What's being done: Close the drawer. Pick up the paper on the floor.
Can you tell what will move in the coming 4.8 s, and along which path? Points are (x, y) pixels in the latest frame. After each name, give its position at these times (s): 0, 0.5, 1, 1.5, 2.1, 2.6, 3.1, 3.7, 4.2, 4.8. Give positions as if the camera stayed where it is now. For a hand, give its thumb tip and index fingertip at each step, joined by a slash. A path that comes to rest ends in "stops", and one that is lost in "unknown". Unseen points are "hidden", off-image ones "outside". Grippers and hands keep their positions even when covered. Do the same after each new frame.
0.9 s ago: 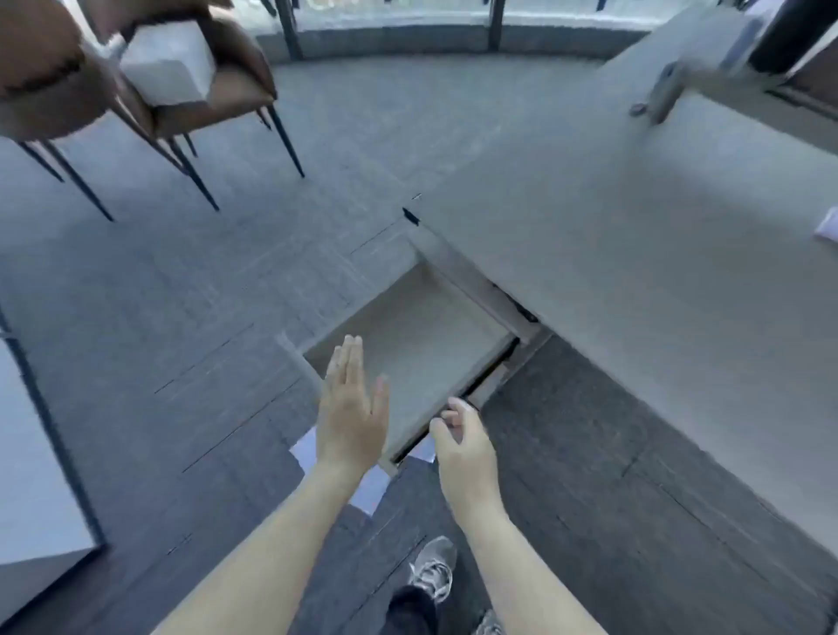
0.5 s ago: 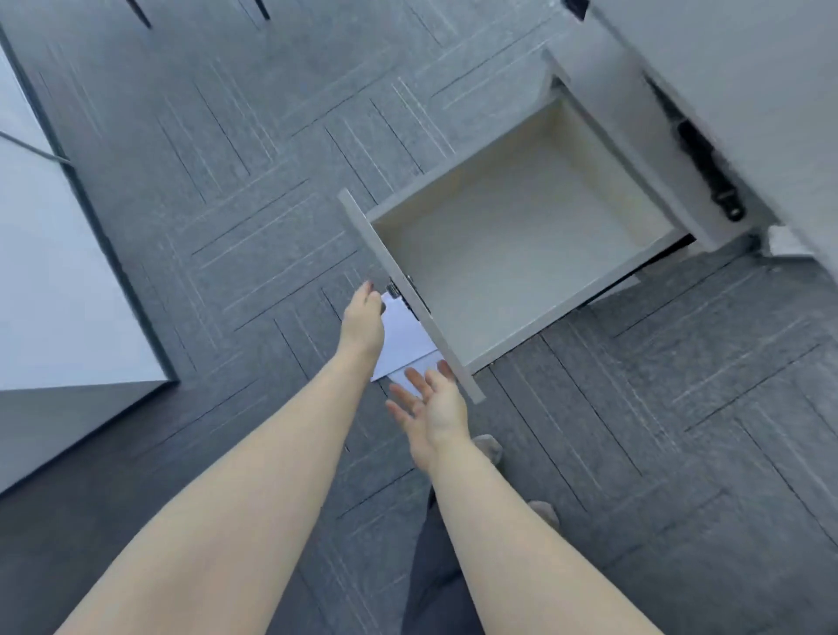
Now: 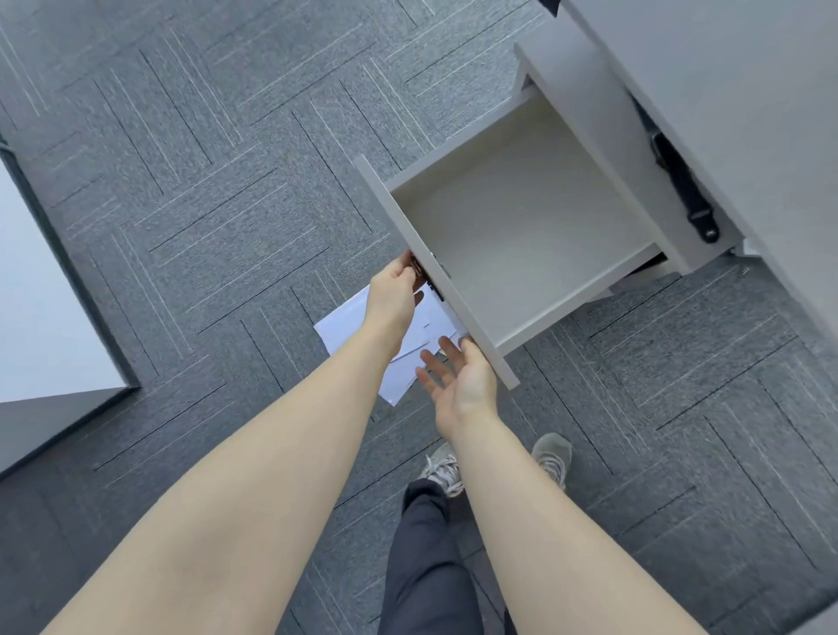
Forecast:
grey drawer with lock: (498, 233) (559, 201) (582, 173) (588, 175) (588, 175) hidden hidden hidden hidden hidden
stack of white paper sheets: (399, 340) (399, 340) (399, 340) (399, 340) (399, 340) (399, 340) (412, 334) (450, 322) (453, 321) (426, 332)
left hand: (409, 279)/(423, 249) (520, 211)/(532, 177) (563, 191)/(565, 150) (547, 177)/(546, 173) (399, 312)/(406, 317) (367, 317)/(350, 305) (376, 314)/(362, 320) (388, 325)/(373, 306) (387, 317)/(379, 314) (398, 330)/(401, 323)
right hand: (459, 340)/(449, 340) (587, 273)/(567, 274) (631, 247)/(615, 243) (630, 249)/(611, 242) (480, 308)/(474, 311) (432, 351)/(432, 355) (415, 326)/(416, 323) (444, 293)/(451, 281) (455, 289)/(454, 279) (447, 310)/(449, 307)

